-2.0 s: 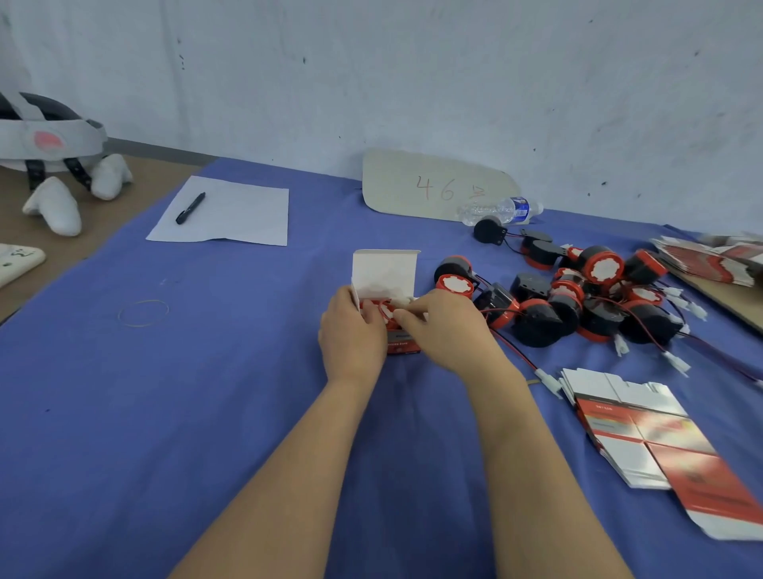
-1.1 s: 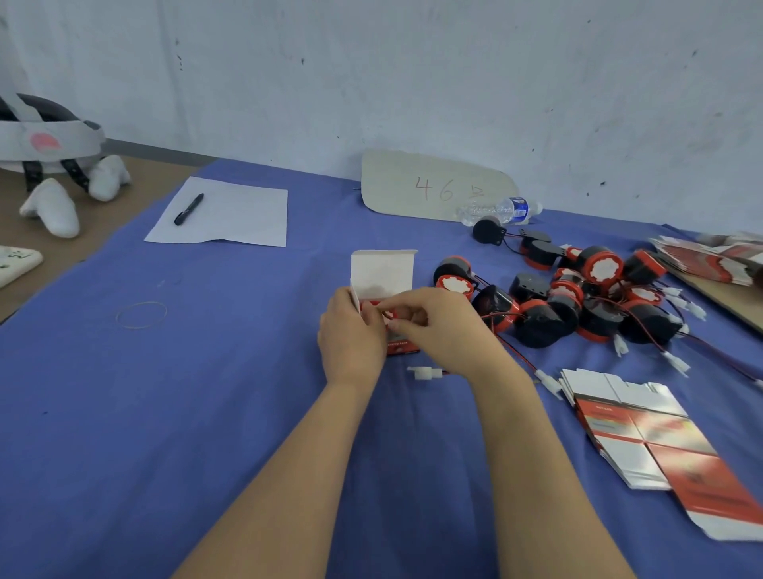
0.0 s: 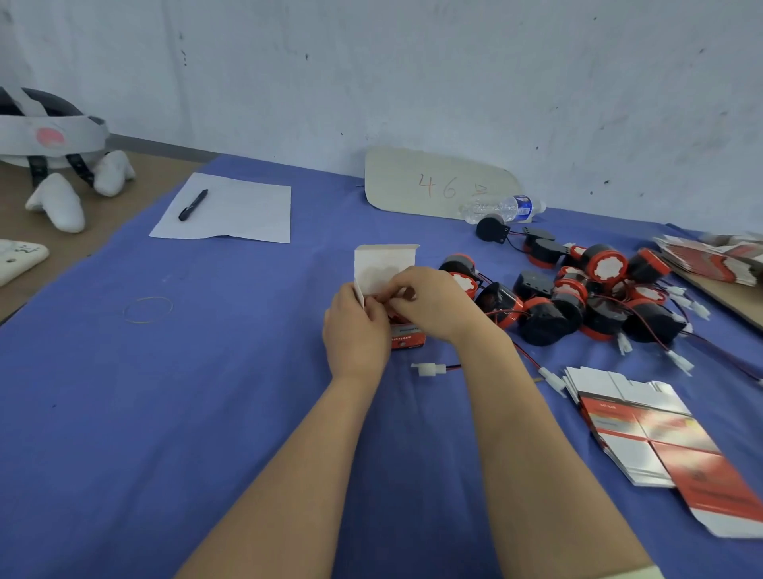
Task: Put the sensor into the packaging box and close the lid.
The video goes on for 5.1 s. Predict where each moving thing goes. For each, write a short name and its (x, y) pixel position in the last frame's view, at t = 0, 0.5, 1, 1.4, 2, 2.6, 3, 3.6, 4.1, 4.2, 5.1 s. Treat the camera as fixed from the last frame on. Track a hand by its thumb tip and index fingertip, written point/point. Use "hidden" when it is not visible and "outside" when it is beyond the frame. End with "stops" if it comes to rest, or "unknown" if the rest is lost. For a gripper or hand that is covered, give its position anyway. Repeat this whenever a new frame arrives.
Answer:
red packaging box: (399, 331) (401, 332) (400, 330) (398, 329) (398, 330) (400, 329) (399, 329) (400, 326) (402, 323) (402, 322) (403, 313)
left hand: (364, 298)/(368, 298) (366, 299)/(371, 298) (365, 298)/(371, 300) (367, 297)/(371, 298) (366, 299)/(370, 297) (367, 296)/(370, 300) (365, 299)/(367, 298) (380, 289)/(395, 304) (369, 291)/(392, 289) (386, 281)/(394, 296) (381, 298)/(361, 281)
right hand: (391, 297)/(377, 296) (401, 286)/(391, 285) (420, 269)/(409, 267) (426, 278)/(427, 273) (393, 297)/(400, 306) (406, 285)/(406, 294) (412, 301)/(405, 300) (420, 296)/(418, 271) (422, 304)/(423, 295) (420, 306)/(438, 282) (427, 302)/(436, 297)

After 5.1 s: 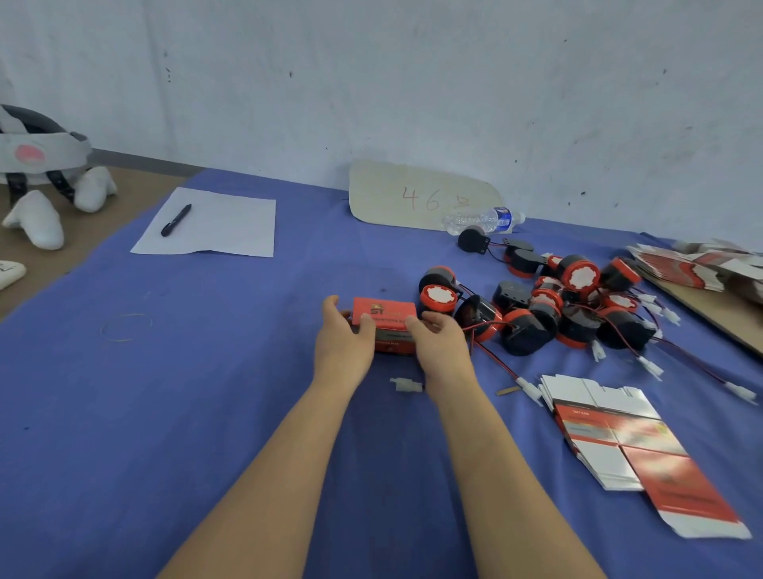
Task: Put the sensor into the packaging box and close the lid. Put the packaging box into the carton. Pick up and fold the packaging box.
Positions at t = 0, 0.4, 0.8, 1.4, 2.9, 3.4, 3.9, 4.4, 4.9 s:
red packaging box: (385, 325) (379, 305) outside hidden hidden hidden hidden hidden hidden
red packaging box: (635, 448) (635, 448) (635, 448) (635, 448) (692, 339) (396, 255) (362, 281) (357, 305) (373, 309)
left hand: (363, 310)/(344, 294) (358, 292)/(350, 281) outside outside (603, 306)/(588, 314) (370, 204)/(361, 235) (336, 262)/(340, 247) (319, 263)/(351, 269) (333, 260)/(366, 271)
right hand: (408, 314)/(417, 309) (407, 299)/(402, 292) outside outside (757, 357)/outside (444, 236)/(442, 239) (404, 269)/(388, 255) (388, 265)/(369, 280) (412, 294)/(412, 270)

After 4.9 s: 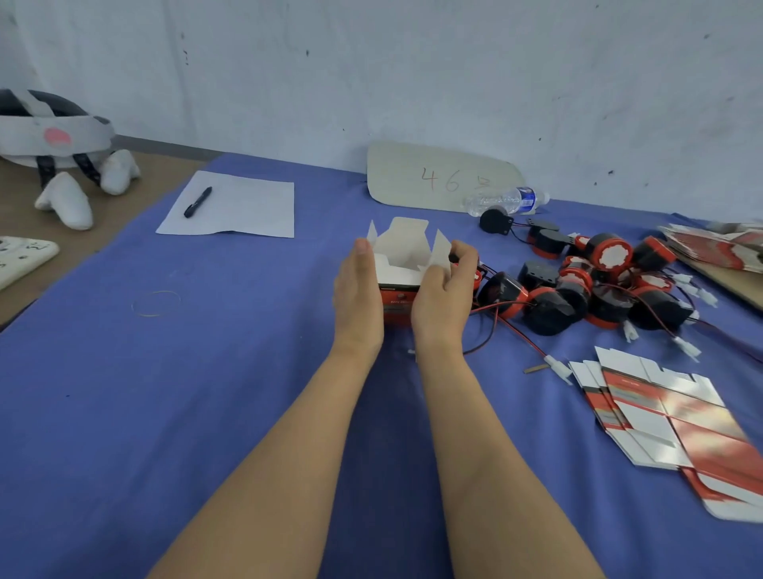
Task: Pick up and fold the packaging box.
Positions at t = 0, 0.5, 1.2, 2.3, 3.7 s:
red packaging box: (401, 284) (397, 286) (389, 292) (396, 279) (399, 303)
left hand: (360, 233)/(391, 247) (373, 248)/(386, 249) (334, 247)/(373, 247) (366, 249)/(373, 253) (369, 259)/(378, 271)
right hand: (439, 271)/(438, 246) (416, 270)/(426, 247) (392, 272)/(400, 243) (425, 265)/(428, 256) (408, 252)/(418, 282)

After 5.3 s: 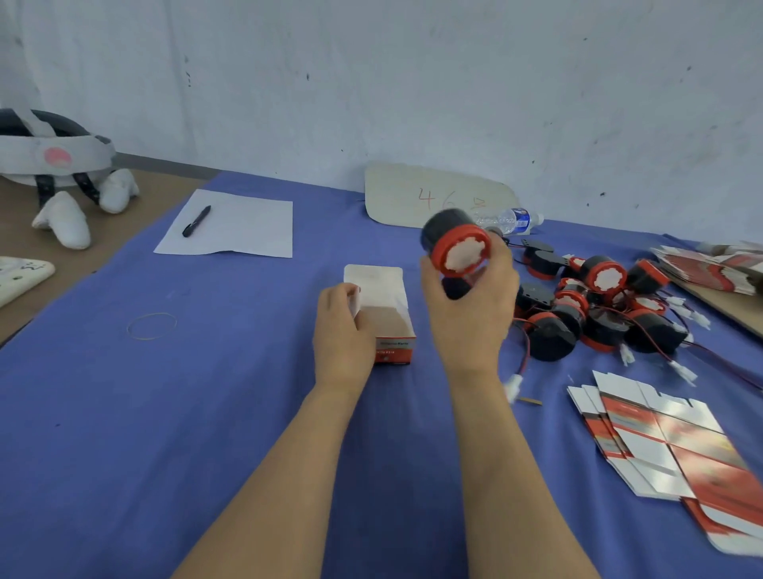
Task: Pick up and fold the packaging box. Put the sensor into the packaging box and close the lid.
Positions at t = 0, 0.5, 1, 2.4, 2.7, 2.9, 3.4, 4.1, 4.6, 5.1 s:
red packaging box: (385, 327) (386, 327) (387, 327) (382, 325) (375, 348) (374, 341) (378, 334) (385, 339) (386, 342) (401, 339)
red and black wired sensor: (455, 244) (349, 262) (445, 278) (437, 217) (372, 274) (378, 306) (376, 309) (385, 310) (382, 315) (384, 324)
right hand: (428, 256)/(480, 232) (330, 283)/(367, 229) (420, 285)/(468, 264) (399, 236)/(457, 206) (354, 294)/(384, 244) (364, 314)/(382, 292) (403, 288)/(393, 296) (412, 290)/(401, 300) (403, 287)/(405, 303) (464, 297)/(470, 287)

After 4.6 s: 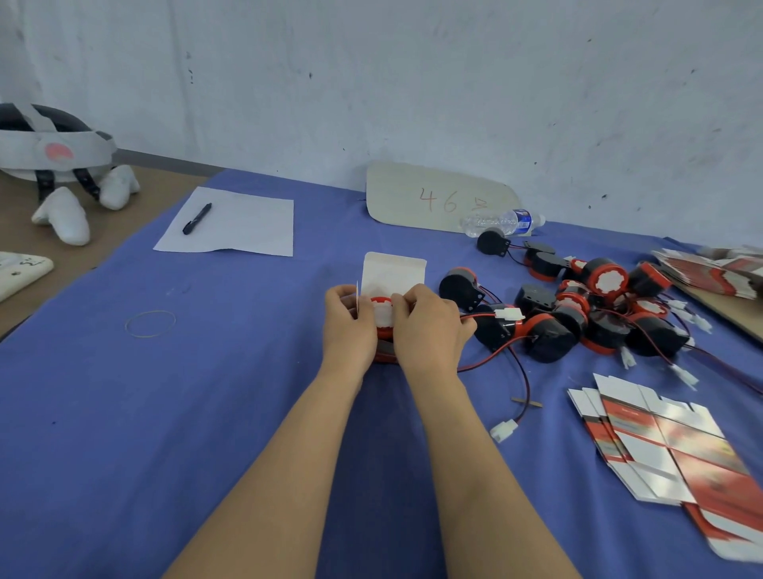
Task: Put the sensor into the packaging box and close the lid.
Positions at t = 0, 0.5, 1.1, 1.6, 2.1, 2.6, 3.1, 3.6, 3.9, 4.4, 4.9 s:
red packaging box: (386, 343) (402, 339) (395, 336) (398, 338) (399, 338) (400, 337) (399, 337) stops
left hand: (362, 292)/(356, 285) (369, 310)/(365, 291) (360, 310)/(360, 292) stops
right hand: (405, 288)/(407, 304) (466, 298)/(472, 288) (408, 340)/(414, 350) (414, 291)/(410, 280) (412, 287)/(432, 260) (418, 277)/(405, 277) (439, 302)/(415, 292) (419, 292)/(401, 285) (411, 299)/(403, 310) (423, 317)/(408, 282) (397, 307)/(395, 304)

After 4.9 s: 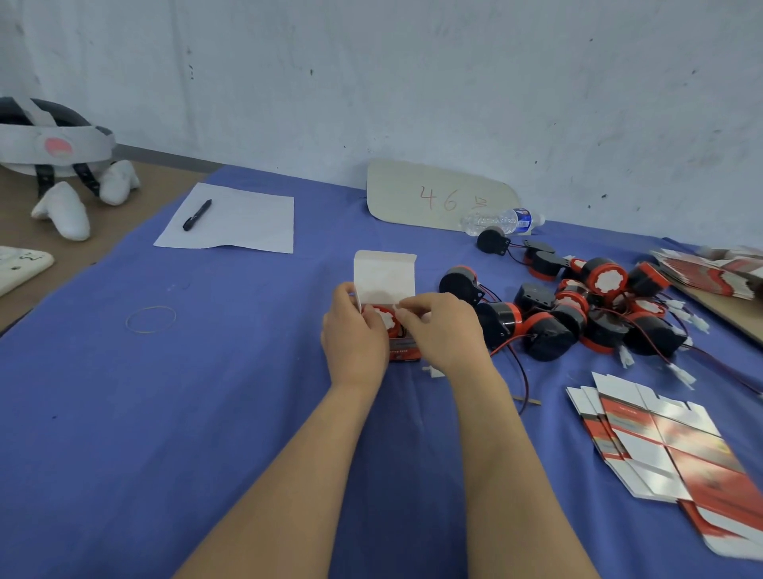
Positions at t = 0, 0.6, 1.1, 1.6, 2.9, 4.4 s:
red packaging box: (398, 340) (398, 339) (399, 339) (398, 326) (399, 324) (601, 231)
left hand: (362, 308)/(361, 291) (363, 307)/(364, 291) (370, 303)/(360, 287) (368, 303)/(376, 283) (374, 307)/(388, 285) (568, 205)/(543, 175)
right hand: (398, 305)/(396, 302) (416, 317)/(412, 322) (417, 324)/(414, 314) (414, 315)/(437, 263) (403, 313)/(406, 292) (660, 226)/(658, 206)

